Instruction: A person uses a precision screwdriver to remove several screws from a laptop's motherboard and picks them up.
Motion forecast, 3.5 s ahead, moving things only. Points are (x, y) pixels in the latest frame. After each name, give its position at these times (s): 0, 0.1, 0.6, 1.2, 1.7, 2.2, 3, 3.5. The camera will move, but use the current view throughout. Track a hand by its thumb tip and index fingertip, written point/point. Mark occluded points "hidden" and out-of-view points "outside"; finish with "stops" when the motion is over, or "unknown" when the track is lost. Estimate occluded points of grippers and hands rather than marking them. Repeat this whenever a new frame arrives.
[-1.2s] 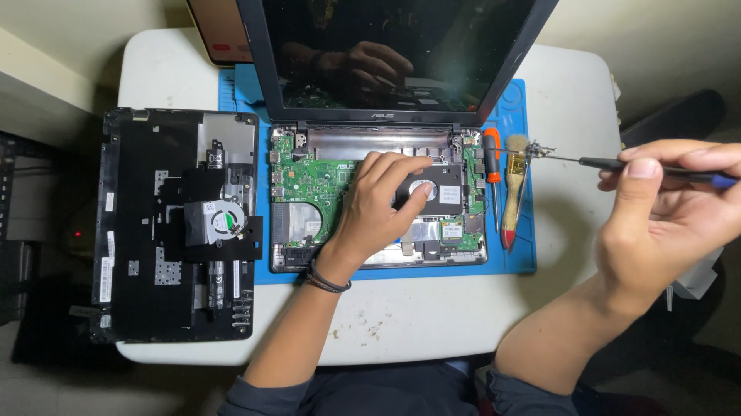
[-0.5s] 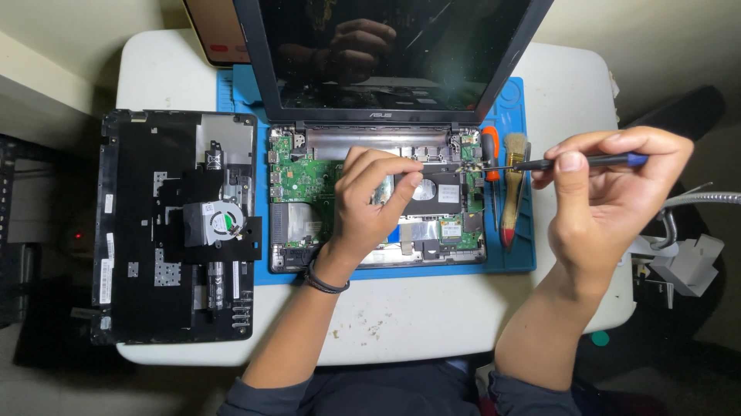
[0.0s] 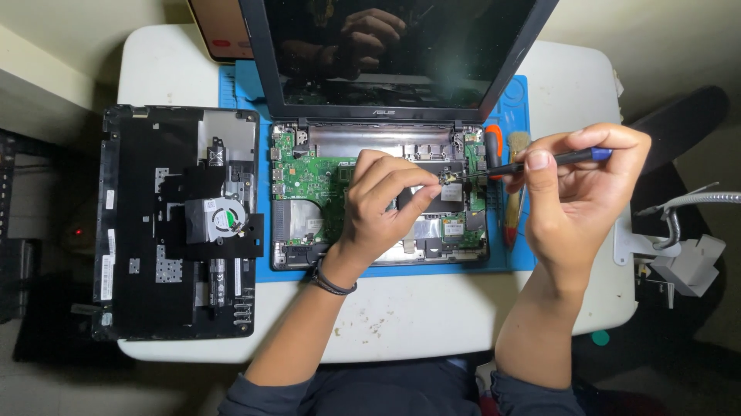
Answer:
black precision screwdriver with blue cap: (521, 168) (520, 167) (618, 185) (546, 184) (533, 192) (521, 203) (515, 209) (530, 207)
left hand: (437, 184)/(433, 185) (440, 185)/(434, 184) (441, 198)/(446, 167) (434, 217)/(466, 205) (443, 213)/(458, 200) (505, 216)/(521, 200) (528, 213)/(506, 207) (445, 212)/(435, 205)
right hand: (539, 147)/(580, 147) (536, 147)/(579, 146) (697, 161)/(727, 157) (575, 140)/(587, 144) (544, 166)/(560, 163) (523, 203)/(526, 176) (545, 204)/(517, 183) (540, 189)/(561, 200)

